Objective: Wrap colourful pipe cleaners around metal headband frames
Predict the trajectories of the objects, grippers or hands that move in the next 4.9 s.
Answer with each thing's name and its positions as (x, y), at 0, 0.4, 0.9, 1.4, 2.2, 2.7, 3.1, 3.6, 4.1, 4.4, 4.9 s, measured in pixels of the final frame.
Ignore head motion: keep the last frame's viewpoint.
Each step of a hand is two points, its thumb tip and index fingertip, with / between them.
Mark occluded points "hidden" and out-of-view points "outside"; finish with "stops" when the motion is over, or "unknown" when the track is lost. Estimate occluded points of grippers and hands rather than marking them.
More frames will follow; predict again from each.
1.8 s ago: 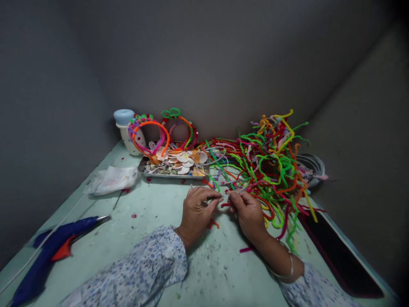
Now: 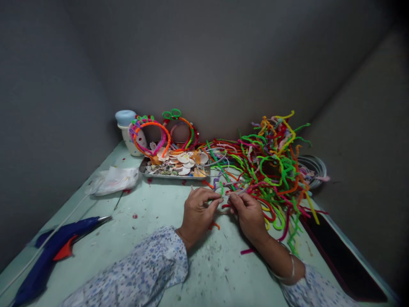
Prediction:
green pipe cleaner: (222, 192) (223, 194) (225, 198) (225, 201) (225, 202) (225, 204) (225, 204) (225, 204) (225, 207) (220, 203) (221, 201)
left hand: (221, 199)/(221, 198) (220, 199)/(222, 199) (220, 199)/(222, 202) (220, 199)/(222, 200) (222, 200)/(223, 203) (219, 199)/(222, 204) (220, 198)/(223, 203) (219, 198)/(224, 204) (220, 199)/(222, 206) (219, 207)/(222, 206) (220, 201)/(220, 200)

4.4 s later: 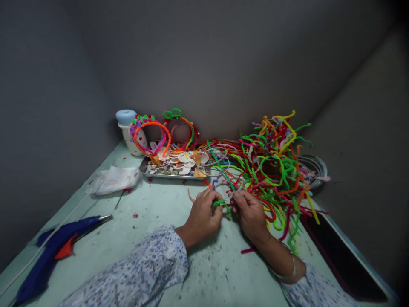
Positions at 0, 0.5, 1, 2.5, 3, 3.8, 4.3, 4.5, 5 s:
green pipe cleaner: (220, 203) (222, 200) (225, 202) (220, 200) (219, 199) (219, 198) (218, 193) stops

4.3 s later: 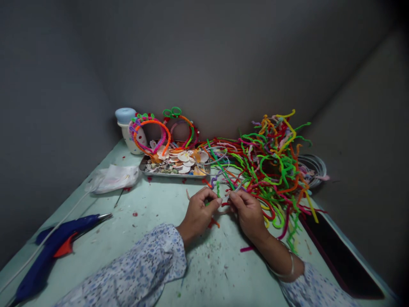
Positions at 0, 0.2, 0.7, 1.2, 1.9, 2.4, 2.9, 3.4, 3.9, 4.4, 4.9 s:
left hand: (220, 200)/(218, 204) (220, 199)/(219, 203) (219, 198)/(218, 203) (217, 195)/(220, 200) (219, 197)/(223, 196) stops

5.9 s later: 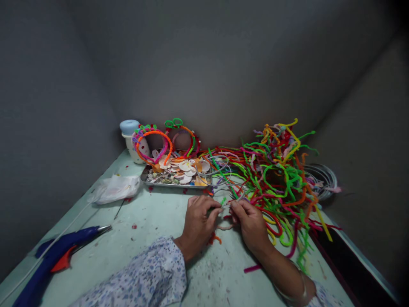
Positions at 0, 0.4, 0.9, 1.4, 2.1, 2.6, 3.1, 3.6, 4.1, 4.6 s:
green pipe cleaner: (223, 203) (224, 207) (224, 212) (225, 215) (224, 216) (225, 220) (224, 219) (224, 217) (223, 218) (221, 215)
left hand: (219, 208)/(222, 210) (220, 209)/(222, 211) (221, 210)/(222, 210) (221, 209)/(222, 214) (221, 211)/(226, 216) (221, 209)/(223, 215) (220, 209)/(223, 216) (219, 208)/(223, 214) (219, 208)/(224, 217) (218, 218)/(222, 217)
right hand: (232, 201)/(234, 217) (232, 202)/(235, 218) (234, 202)/(230, 210) (239, 198)/(236, 206) (240, 198)/(237, 208) (238, 198)/(236, 208) (238, 201)/(230, 203) stops

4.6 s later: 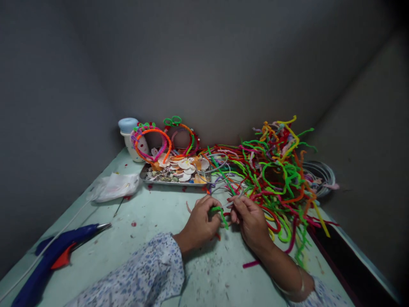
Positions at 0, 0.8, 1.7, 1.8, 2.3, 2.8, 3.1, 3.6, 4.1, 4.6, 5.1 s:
green pipe cleaner: (220, 211) (219, 208) (216, 208) (216, 209) (214, 204) (214, 204) (216, 203) (216, 203) (216, 201) (218, 199) (220, 197)
left hand: (217, 215)/(221, 214) (217, 208)/(218, 209) (219, 209)/(220, 211) (219, 209)/(220, 212) (222, 210)/(218, 217) (221, 207)/(219, 211) (221, 208)/(217, 214) (221, 208)/(217, 215) (219, 206)/(218, 214) (218, 204)/(220, 210) (218, 207)/(220, 207)

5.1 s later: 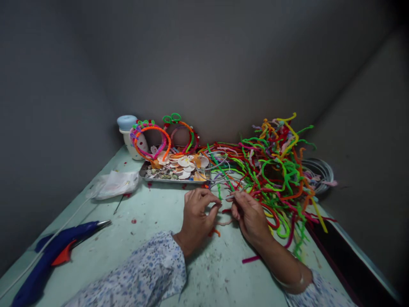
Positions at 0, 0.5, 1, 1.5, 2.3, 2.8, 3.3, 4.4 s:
green pipe cleaner: (220, 194) (218, 193) (217, 194) (217, 193) (218, 195) (219, 200) (220, 204) (220, 208)

